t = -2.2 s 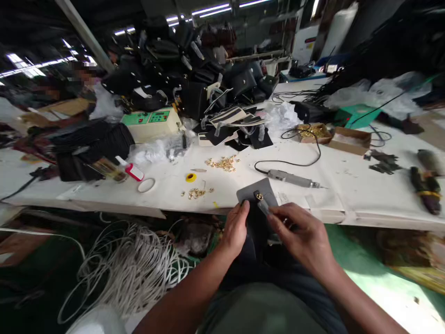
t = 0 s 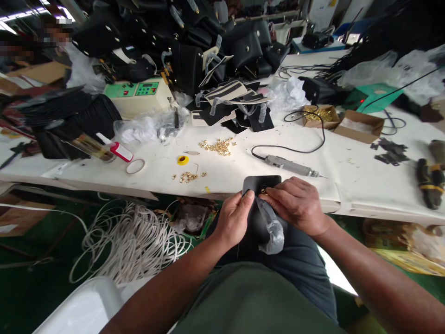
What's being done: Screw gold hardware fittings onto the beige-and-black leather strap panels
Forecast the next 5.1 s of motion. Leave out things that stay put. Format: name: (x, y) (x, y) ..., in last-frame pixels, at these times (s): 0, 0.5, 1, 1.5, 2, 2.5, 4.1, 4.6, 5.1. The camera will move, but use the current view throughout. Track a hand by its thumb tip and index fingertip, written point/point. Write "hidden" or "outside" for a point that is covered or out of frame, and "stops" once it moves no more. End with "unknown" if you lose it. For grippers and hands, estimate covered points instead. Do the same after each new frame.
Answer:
beige-and-black leather strap panel: (261, 212) (264, 211) (258, 209) (261, 208) (264, 209) (262, 206) (258, 203) (257, 200) (259, 212)
left hand: (253, 192)/(252, 210) (258, 196)/(255, 215) (250, 191)/(252, 206) (257, 196)/(257, 208) (259, 198)/(260, 210) (257, 185)/(258, 184) (254, 194)/(247, 205) (255, 198)/(251, 206) (257, 203)/(250, 209)
right hand: (264, 197)/(266, 195) (265, 195)/(270, 197) (266, 201)/(263, 194) (265, 195)/(268, 195) (268, 199)/(269, 196) (288, 197)/(290, 185) (269, 229)/(264, 218) unknown

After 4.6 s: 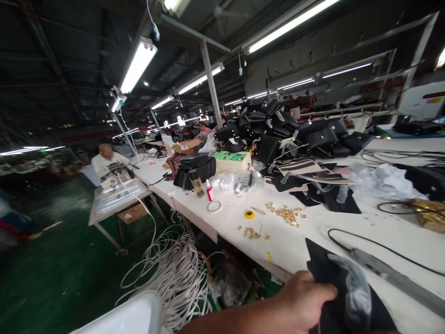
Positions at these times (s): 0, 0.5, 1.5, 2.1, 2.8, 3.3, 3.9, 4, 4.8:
beige-and-black leather strap panel: (346, 295) (351, 316) outside hidden hidden hidden hidden hidden hidden
beige-and-black leather strap panel: (328, 178) (328, 178) (328, 178) (328, 178) (328, 178) (329, 189) (301, 276) (294, 269) (242, 289)
gray corded electric screwdriver: (400, 281) (400, 281) (400, 281) (400, 281) (400, 281) (400, 281) (395, 273) (399, 267) (422, 277)
left hand: (344, 290)/(336, 300) (348, 299)/(334, 304) outside outside/(439, 329) (364, 281)/(354, 292) (288, 214)/(307, 223) (295, 261)/(299, 266) (287, 259)/(291, 261) (249, 248)/(258, 262)

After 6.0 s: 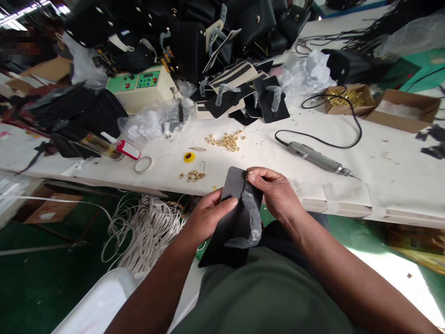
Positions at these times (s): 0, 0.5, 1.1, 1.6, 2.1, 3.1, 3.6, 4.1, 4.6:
beige-and-black leather strap panel: (233, 216) (240, 205) (242, 198) (245, 193) (246, 191) (271, 207) (271, 203) (280, 201) (287, 192)
small gold hardware fitting: (248, 174) (254, 177) (250, 183) (250, 186) (249, 186) hidden hidden hidden hidden
left hand: (236, 201)/(241, 194) (238, 193)/(242, 184) (238, 193)/(242, 192) (245, 199)/(252, 188) (245, 203)/(252, 186) (262, 181)/(254, 166) (267, 176)/(261, 163) (274, 172)/(271, 159) (271, 173)/(270, 160)
right hand: (249, 175)/(251, 175) (254, 176)/(257, 179) (251, 186)/(251, 187) (252, 188)/(250, 190) (251, 189)/(252, 192) (271, 178)/(272, 181) (274, 174)/(273, 177) (279, 169)/(284, 173) (279, 171)/(286, 174)

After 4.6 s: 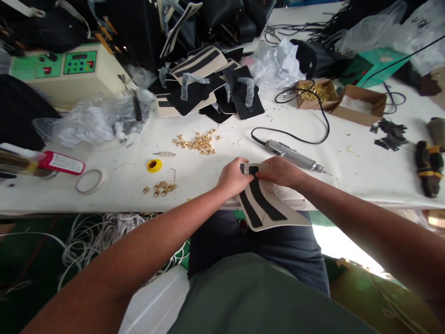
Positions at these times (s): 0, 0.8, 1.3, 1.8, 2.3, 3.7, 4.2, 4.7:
beige-and-black leather strap panel: (268, 198) (244, 196) (246, 196) (260, 197) (261, 197) stops
left hand: (250, 177)/(249, 163) (252, 174)/(253, 168) stops
right hand: (258, 175)/(265, 178) (254, 171)/(259, 170) (343, 149)/(341, 148) (343, 152)/(340, 155) (347, 148)/(346, 147) (254, 173)/(257, 176) stops

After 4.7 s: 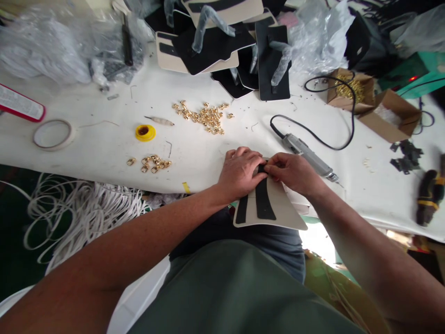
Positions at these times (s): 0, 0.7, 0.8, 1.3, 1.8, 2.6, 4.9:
gray corded electric screwdriver: (309, 157) (309, 157) (309, 157) (309, 157) (308, 154) (348, 130) hidden
right hand: (265, 169)/(268, 172) (266, 168)/(268, 172) (265, 169)/(267, 172) (269, 166)/(267, 174) (302, 159)/(307, 151) (294, 144)/(290, 156) unknown

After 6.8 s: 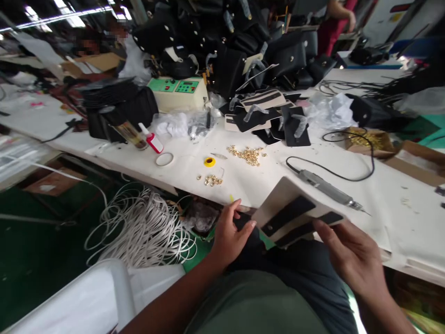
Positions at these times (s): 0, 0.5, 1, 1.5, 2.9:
beige-and-black leather strap panel: (296, 213) (242, 232) (238, 229) (258, 242) (292, 256)
gold ring fitting: hidden hidden (222, 183) (258, 199) (293, 241)
left hand: (254, 224)/(243, 202) (244, 236)/(242, 230) (237, 239)/(238, 233) (253, 252)/(255, 242) (293, 265)/(292, 250)
right hand: (313, 224)/(310, 219) (239, 192)/(239, 190) (225, 183)/(225, 184) (255, 203)/(258, 201) (298, 247)/(292, 245)

